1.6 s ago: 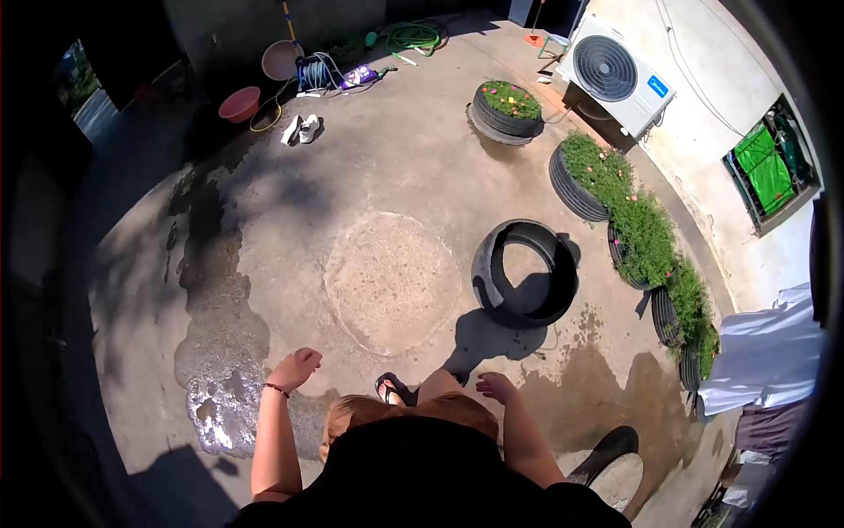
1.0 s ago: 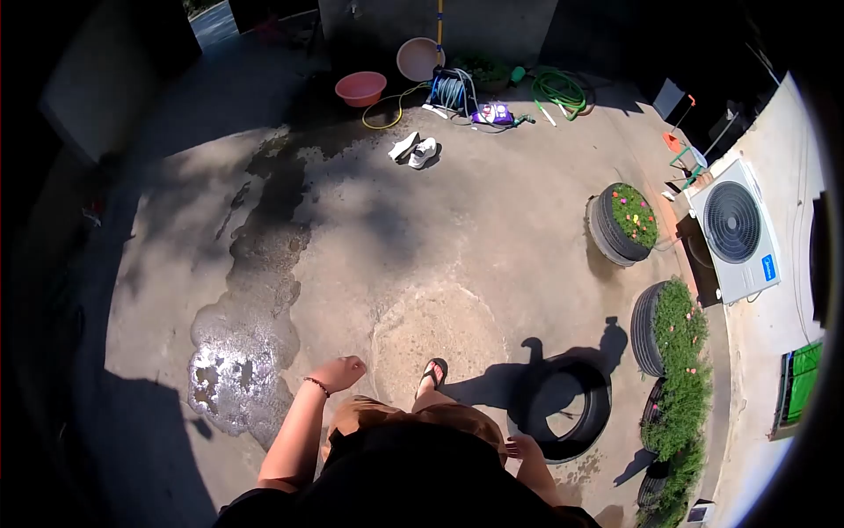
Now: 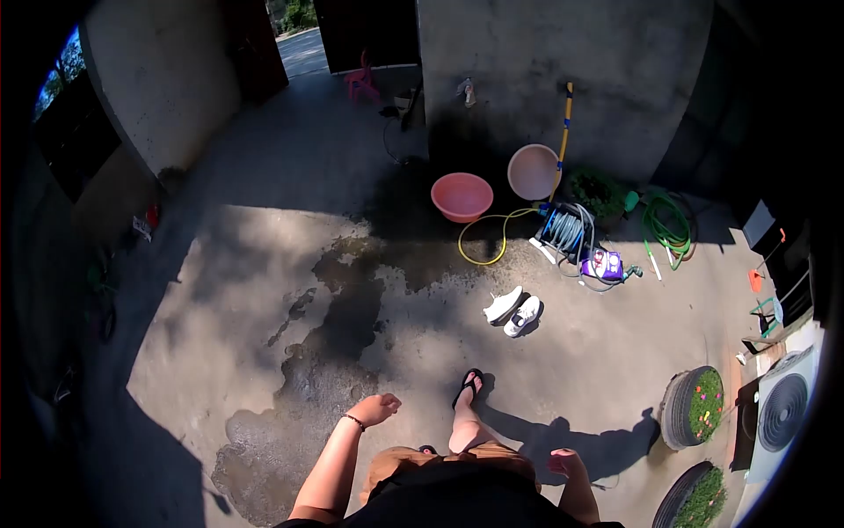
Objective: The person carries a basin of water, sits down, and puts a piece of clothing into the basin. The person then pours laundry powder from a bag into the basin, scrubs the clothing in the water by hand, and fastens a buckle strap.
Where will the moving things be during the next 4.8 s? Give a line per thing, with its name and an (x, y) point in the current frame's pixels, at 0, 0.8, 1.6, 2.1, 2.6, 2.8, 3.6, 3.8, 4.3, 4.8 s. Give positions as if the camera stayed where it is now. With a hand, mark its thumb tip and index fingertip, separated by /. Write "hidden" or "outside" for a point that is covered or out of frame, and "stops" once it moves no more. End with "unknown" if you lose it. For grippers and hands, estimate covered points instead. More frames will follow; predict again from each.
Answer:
pink plastic basin: (462, 197) (462, 197) (462, 197) (462, 197) (460, 201) (458, 200) (432, 161) (412, 142) (356, 128) (299, 122)
left hand: (395, 405)/(395, 405) (413, 251)/(413, 257) (427, 155)/(429, 160) (426, 196)/(424, 202) (435, 203)/(428, 205) (432, 204)/(429, 210) (401, 170)/(401, 176) (381, 148)/(380, 154) (331, 141)/(331, 146) (279, 141)/(280, 145)
right hand: (553, 452)/(550, 455) (527, 236)/(522, 238) (522, 221)/(520, 227) (502, 168)/(502, 172) (490, 199)/(494, 201) (489, 191)/(490, 197) (466, 147)/(467, 152) (447, 128)/(448, 133) (381, 111)/(382, 115) (318, 103)/(318, 106)

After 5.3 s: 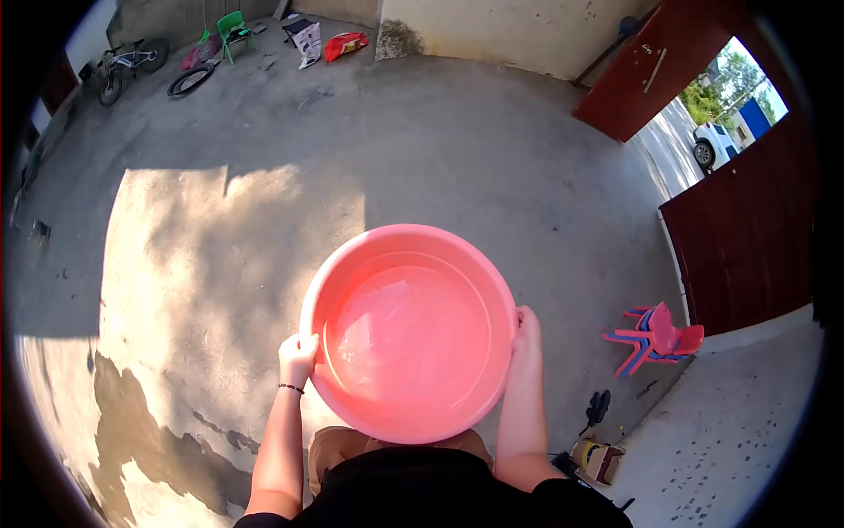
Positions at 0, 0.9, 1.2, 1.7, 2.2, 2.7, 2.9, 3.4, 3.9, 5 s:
pink plastic basin: (409, 334) (289, 74) (277, 50) (269, 16) (263, 1) outside (240, 0) (231, 10) (246, 31) (267, 34)
left hand: (315, 338)/(309, 350) (237, 100)/(234, 109) (232, 69)/(230, 76) (235, 31)/(232, 36) (236, 16)/(234, 20) (228, 10)/(228, 14) (225, 12)/(226, 15) (233, 18)/(235, 20) (258, 36)/(262, 38) (286, 29)/(283, 32)
right hand: (514, 309)/(508, 309) (356, 51)/(354, 55) (332, 33)/(330, 37) (311, 3)/(309, 5) outside outside outside (230, 5)/(229, 6) (232, 29)/(232, 32) (256, 25)/(256, 29)

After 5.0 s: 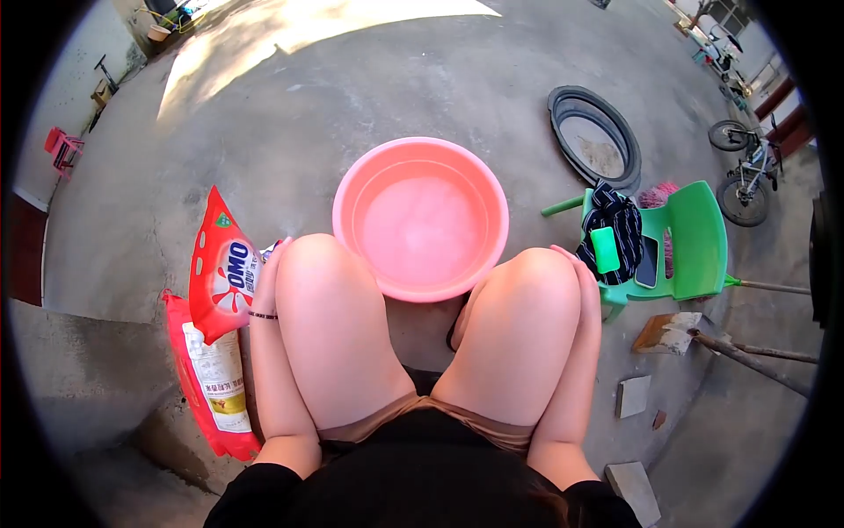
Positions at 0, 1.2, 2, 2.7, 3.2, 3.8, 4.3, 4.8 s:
pink plastic basin: (421, 219) (425, 223) (421, 228) (417, 265) stops
left hand: (293, 240)/(318, 244) (378, 352)/(372, 342) (404, 386)/(388, 387) (419, 391)/(396, 392) (427, 387)/(410, 387) stops
right hand: (565, 259)/(547, 249) (402, 287)/(405, 271) (411, 306)/(410, 307) (398, 351)/(397, 346) (474, 350)/(466, 333) (595, 288)/(639, 262) (600, 268)/(647, 248) (605, 258)/(648, 245)

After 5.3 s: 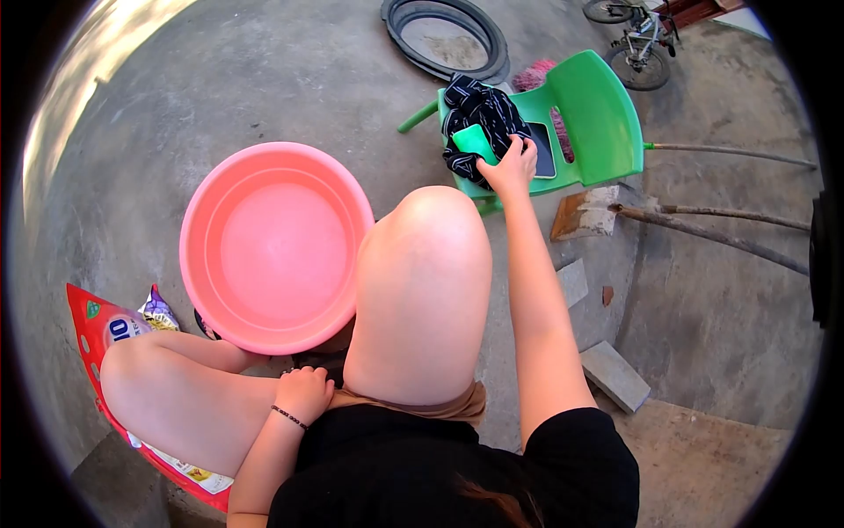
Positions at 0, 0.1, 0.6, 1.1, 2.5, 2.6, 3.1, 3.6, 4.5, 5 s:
black garment with white stripes: (485, 125) (483, 123) (481, 120) (482, 122) (536, 333) (524, 344) (478, 353) (473, 337) (479, 335) (556, 334)
green soap bar: (475, 145) (473, 145) (471, 144) (476, 143) (561, 300) (536, 316) (512, 303) (490, 291) stops
left hand: (330, 383)/(318, 383) (331, 383)/(318, 382) (330, 384)/(319, 383) (330, 384)/(318, 383) (332, 388)/(321, 384) (332, 388)/(322, 383) (333, 385)/(325, 377) (336, 374)/(328, 375) (337, 382)/(328, 377) (343, 388)/(335, 381)
right hand: (480, 161)/(514, 136) (476, 161)/(511, 136) (466, 168)/(502, 137) (468, 169)/(506, 142) (571, 333)/(578, 302) (549, 343)/(558, 318) (473, 335)/(487, 321) (466, 300)/(495, 277) (478, 308)/(478, 302) (610, 327)/(605, 326)

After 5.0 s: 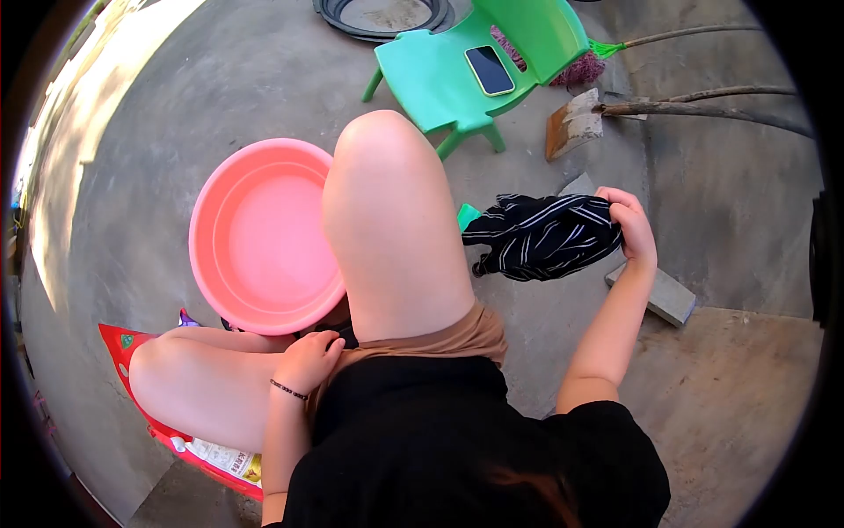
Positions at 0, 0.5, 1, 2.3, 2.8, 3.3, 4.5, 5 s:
black garment with white stripes: (547, 236) outside (209, 266) (274, 242) (252, 250) (212, 261) (244, 283) (248, 269)
left hand: (341, 343)/(337, 339) (321, 328)/(317, 326) (296, 294)/(296, 300) (291, 281)/(294, 292) (251, 282)/(258, 289) (243, 261)/(239, 260) (190, 280)/(203, 288) (249, 275)/(237, 269)

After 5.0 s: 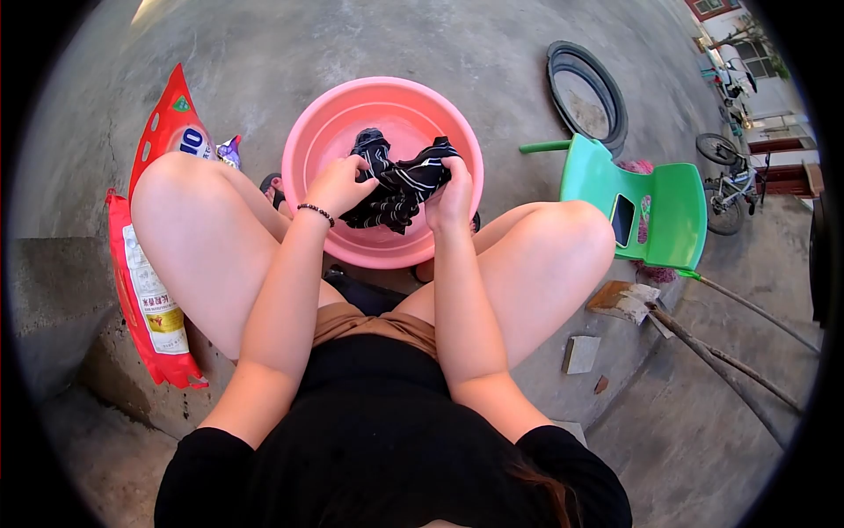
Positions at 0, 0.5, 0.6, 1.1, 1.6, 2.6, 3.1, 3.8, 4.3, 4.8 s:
black garment with white stripes: (393, 182) (409, 192) (412, 193) (426, 191) (429, 194) (369, 160) (367, 172) (397, 190) (402, 198) (392, 188)
left hand: (372, 183)/(362, 167) (359, 208)/(356, 196) (359, 208)/(356, 197) (366, 217)/(360, 209) (368, 202)/(363, 202) (336, 116)/(356, 117) (352, 120)/(377, 129) (393, 176)/(379, 166) (377, 182)/(381, 182) (356, 156)/(378, 150)
right hand: (446, 158)/(433, 153) (489, 157)/(474, 138) (496, 158)/(481, 137) (517, 165)/(501, 138) (521, 168)/(504, 142) (419, 179)/(433, 169) (386, 171)/(389, 156) (434, 149)/(428, 157) (445, 146)/(435, 153) (437, 151)/(430, 158)

